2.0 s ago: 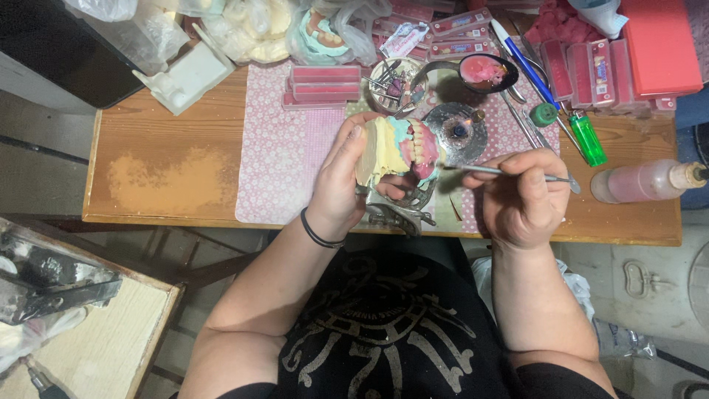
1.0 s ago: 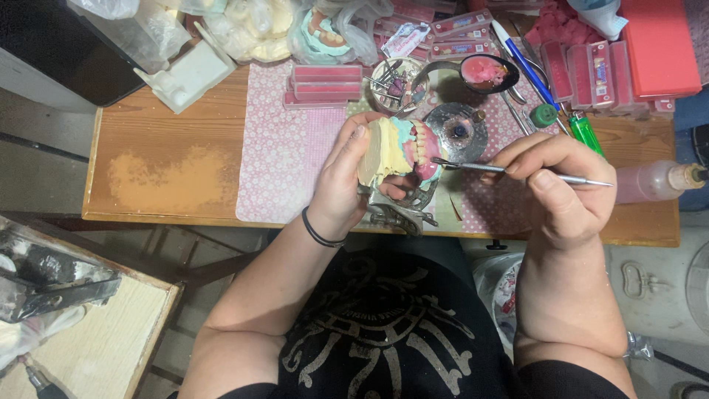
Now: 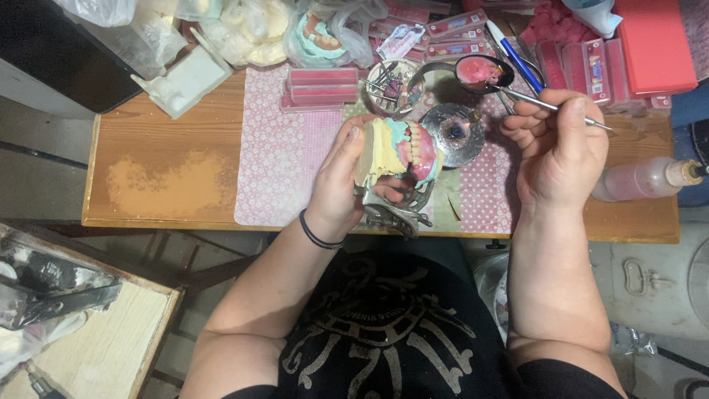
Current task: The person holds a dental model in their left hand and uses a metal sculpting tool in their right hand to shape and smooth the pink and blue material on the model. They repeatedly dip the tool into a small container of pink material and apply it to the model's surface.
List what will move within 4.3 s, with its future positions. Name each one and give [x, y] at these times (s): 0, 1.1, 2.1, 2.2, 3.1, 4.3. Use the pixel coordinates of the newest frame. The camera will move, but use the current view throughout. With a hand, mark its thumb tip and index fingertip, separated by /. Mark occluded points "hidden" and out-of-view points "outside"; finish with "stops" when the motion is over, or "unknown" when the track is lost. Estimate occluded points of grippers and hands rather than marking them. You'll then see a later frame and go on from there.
metal sculpting tool: [549, 106] [490, 172] [503, 167] [515, 154] [557, 108] [493, 167]
right hand: [577, 98]/[547, 96] [529, 168]/[496, 165] [541, 169]/[509, 162] [551, 156]/[518, 146] [580, 97]/[554, 102] [529, 165]/[499, 163]

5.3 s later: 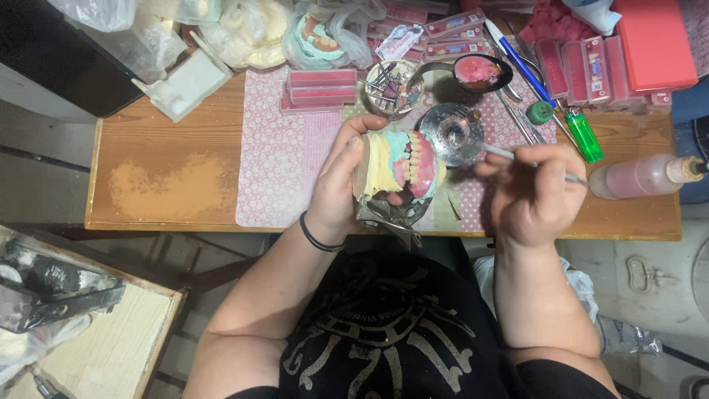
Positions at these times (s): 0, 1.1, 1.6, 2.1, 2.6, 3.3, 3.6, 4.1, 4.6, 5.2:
metal sculpting tool: [525, 161] [524, 141] [515, 142] [495, 180] [500, 184] [498, 186] [498, 192] [499, 182] [494, 175] [553, 127]
right hand: [551, 159]/[523, 157] [549, 131]/[523, 132] [552, 138]/[522, 134] [522, 180]/[492, 180] [522, 185]/[492, 187] [519, 189]/[490, 188] [517, 197]/[489, 196] [524, 185]/[491, 182] [527, 177]/[491, 172] [568, 116]/[545, 118]

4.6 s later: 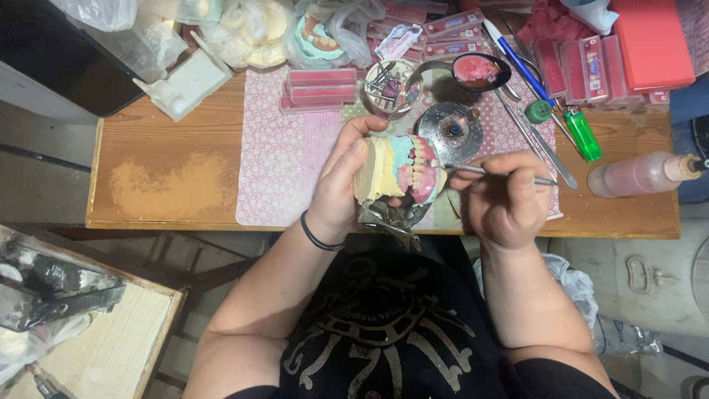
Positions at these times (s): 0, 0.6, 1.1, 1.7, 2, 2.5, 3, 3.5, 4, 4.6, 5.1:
metal sculpting tool: [494, 173] [552, 125] [547, 105] [489, 171] [489, 178] [498, 199] [479, 218] [465, 221] [468, 212] [544, 111] [497, 172]
right hand: [526, 175]/[490, 170] [568, 114]/[545, 116] [570, 97]/[543, 96] [525, 168]/[494, 167] [527, 175]/[491, 174] [528, 215]/[487, 199] [458, 239]/[455, 203] [450, 255]/[448, 213] [458, 248]/[455, 216] [558, 102]/[540, 100] [529, 168]/[500, 167]

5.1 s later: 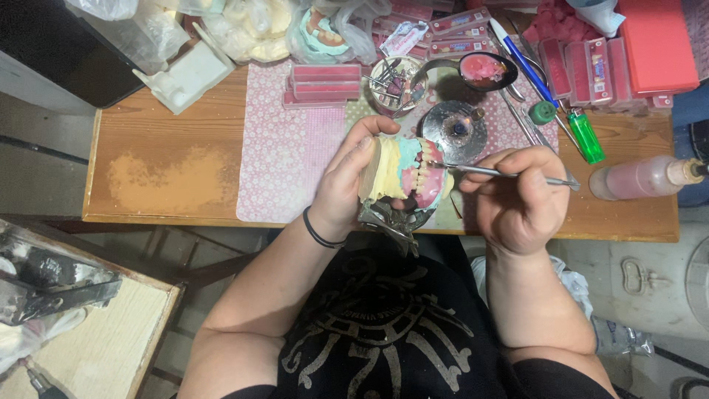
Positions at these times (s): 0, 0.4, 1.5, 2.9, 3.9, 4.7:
dental model on metal articulator: [404, 176] [404, 176] [403, 177] [404, 172] [402, 159] [402, 159]
metal sculpting tool: [503, 173] [502, 182] [497, 176] [499, 199] [534, 139] [497, 182]
left hand: [371, 140]/[396, 128] [371, 139]/[396, 126] [369, 139]/[394, 127] [367, 136]/[389, 126] [364, 128]/[381, 121] [360, 127]/[381, 118]
right hand: [535, 170]/[506, 168] [524, 184]/[501, 178] [529, 173]/[501, 170] [527, 200]/[496, 198] [562, 131]/[533, 133] [523, 184]/[496, 180]

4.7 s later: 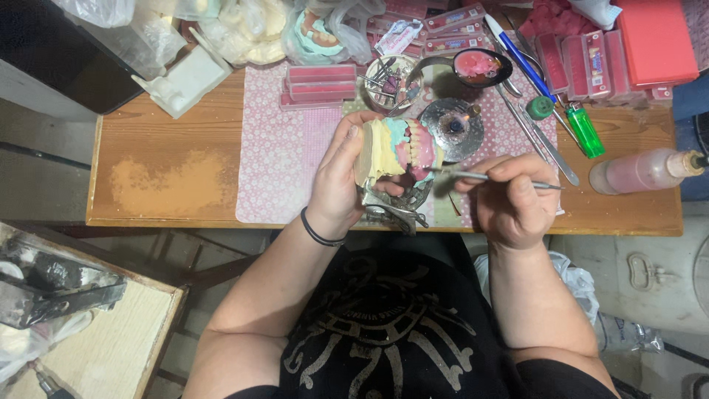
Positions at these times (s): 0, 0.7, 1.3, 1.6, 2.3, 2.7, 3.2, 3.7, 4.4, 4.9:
dental model on metal articulator: [398, 157] [398, 157] [397, 158] [398, 166] [398, 180] [412, 187] [386, 225] [397, 214] [399, 195] [402, 184]
metal sculpting tool: [493, 178] [492, 193] [500, 194] [503, 179] [456, 163] [482, 173] [449, 180] [504, 154] [528, 138] [523, 139]
left hand: [355, 127]/[376, 118] [354, 128]/[376, 117] [355, 128]/[375, 117] [358, 133]/[379, 121] [351, 148]/[377, 125] [360, 168]/[397, 137] [344, 282]/[382, 140] [404, 265]/[380, 179] [413, 232]/[387, 138] [419, 226]/[391, 133]
right hand: [519, 180]/[493, 177] [513, 200]/[488, 194] [519, 201]/[495, 196] [528, 183]/[499, 178] [426, 218]/[458, 184] [434, 221]/[474, 205] [430, 236]/[450, 217] [500, 162]/[499, 123] [544, 132]/[519, 128] [541, 136]/[517, 131]

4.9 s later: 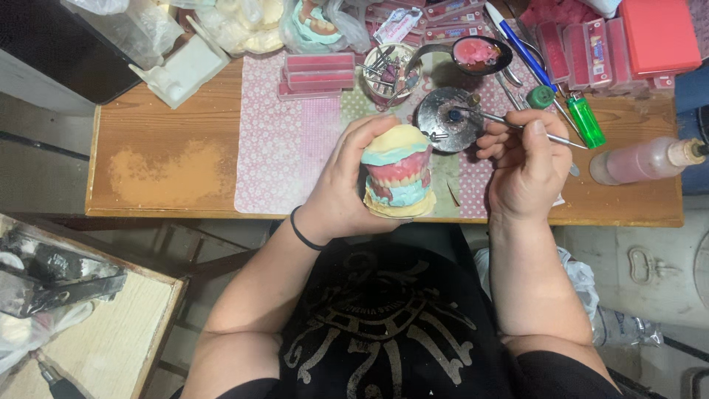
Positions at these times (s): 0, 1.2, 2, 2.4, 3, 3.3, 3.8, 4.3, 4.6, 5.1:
metal sculpting tool: [521, 127] [520, 128] [520, 129] [516, 135] [457, 194] [456, 195] [457, 195] [462, 191] [548, 98] [545, 97]
left hand: [415, 214]/[387, 120] [412, 216]/[381, 119] [406, 212]/[379, 122] [408, 213]/[377, 122] [407, 209]/[377, 120] [408, 209]/[378, 120] [404, 210]/[379, 119] [404, 210]/[377, 119] [405, 217]/[371, 120] [406, 216]/[364, 120]
right hand: [539, 123]/[515, 119] [542, 124]/[516, 122] [537, 123]/[516, 122] [537, 130]/[516, 131] [472, 204]/[449, 193] [471, 205]/[448, 191] [472, 206]/[450, 191] [479, 201]/[456, 186] [564, 91]/[546, 86] [560, 92]/[545, 89]

